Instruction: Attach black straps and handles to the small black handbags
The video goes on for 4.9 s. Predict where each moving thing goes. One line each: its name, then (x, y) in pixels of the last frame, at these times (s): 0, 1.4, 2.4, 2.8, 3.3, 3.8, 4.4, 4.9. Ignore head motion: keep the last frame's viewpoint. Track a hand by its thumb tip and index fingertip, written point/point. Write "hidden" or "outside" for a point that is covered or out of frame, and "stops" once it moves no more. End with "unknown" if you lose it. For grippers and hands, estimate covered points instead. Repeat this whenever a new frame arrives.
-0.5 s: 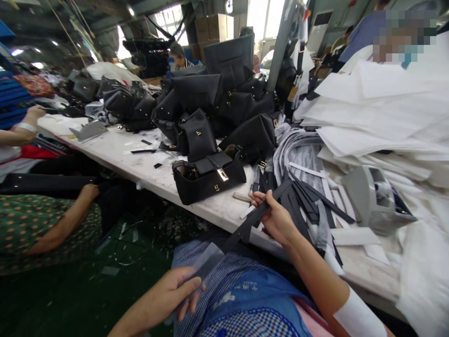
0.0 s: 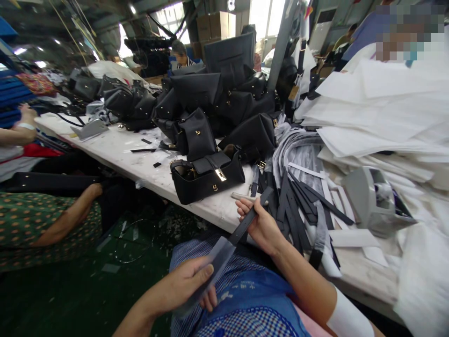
black strap in clear plastic sleeve: (223, 251) (212, 239) (216, 239) (220, 241) (224, 255) (222, 253) (235, 247) (214, 184)
left hand: (215, 265)/(220, 278) (188, 249)/(205, 232) (190, 251)/(207, 235) (204, 253)/(214, 246) (213, 256)/(219, 276) (216, 259)/(224, 264) (236, 237)/(244, 239) (214, 189)/(215, 197)
right hand: (257, 196)/(241, 200) (252, 220)/(244, 218) (261, 219)/(249, 224) (259, 228)/(253, 223) (258, 221)/(251, 229) (256, 218)/(252, 228) (248, 212)/(245, 220) (243, 179)/(243, 172)

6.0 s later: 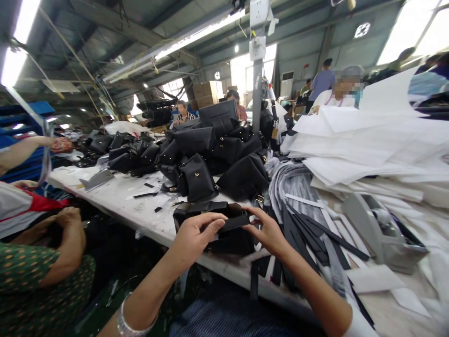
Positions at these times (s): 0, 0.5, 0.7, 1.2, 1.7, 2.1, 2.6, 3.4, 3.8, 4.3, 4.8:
black strap in clear plastic sleeve: (232, 224) (240, 218) (243, 219) (249, 219) (250, 217) (212, 239) (211, 250) (210, 245) (204, 256) (209, 250) (239, 219)
small black handbag with gold clasp: (216, 229) (222, 236) (223, 238) (229, 235) (231, 235) (231, 238) (231, 241) (230, 242) (225, 243) (226, 239) (223, 241)
left hand: (224, 221)/(227, 223) (241, 217)/(239, 223) (243, 216)/(235, 221) (245, 215)/(239, 218) (246, 213)/(239, 215) (247, 214)/(240, 216) (250, 220)/(243, 215) (242, 216)/(237, 222) (240, 217)/(235, 218) (243, 216)/(237, 218) (246, 224)/(242, 217)
right hand: (244, 225)/(242, 209) (241, 225)/(245, 213) (240, 225)/(244, 214) (244, 223)/(245, 214) (243, 221)/(244, 213) (243, 222)/(244, 214) (246, 223)/(244, 216) (241, 226)/(241, 216) (241, 225)/(239, 219) (240, 224)/(240, 216) (245, 225)/(243, 222)

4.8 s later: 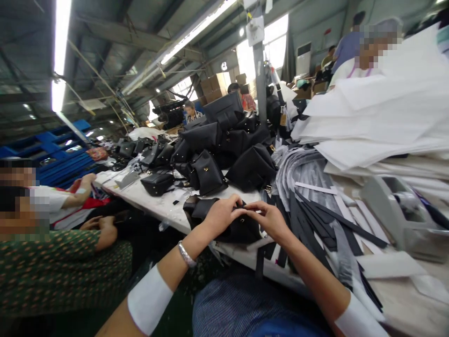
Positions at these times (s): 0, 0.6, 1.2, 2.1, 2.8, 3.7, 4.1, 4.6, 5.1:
black strap in clear plastic sleeve: (240, 207) (236, 207) (245, 213) (233, 232) (232, 232) (232, 230) (239, 231) (240, 228) (236, 229)
small black handbag with gold clasp: (226, 227) (221, 229) (219, 227) (212, 226) (217, 223) (215, 222) (217, 223) (213, 223) (211, 224)
cream-handled hand tool: (260, 243) (260, 243) (260, 243) hidden hidden hidden (258, 246) (292, 209) (262, 238)
left hand: (246, 211)/(242, 205) (243, 213)/(242, 204) (244, 219)/(242, 209) (240, 230)/(235, 233) (239, 233)/(236, 235) (236, 231)/(231, 226) stops
right hand: (246, 212)/(245, 209) (242, 217)/(243, 216) (259, 217)/(260, 217) (247, 229)/(246, 231) (248, 228)/(248, 229) (249, 222)/(248, 225) (265, 244)/(261, 236) (297, 223)/(290, 203) (248, 240)/(246, 243)

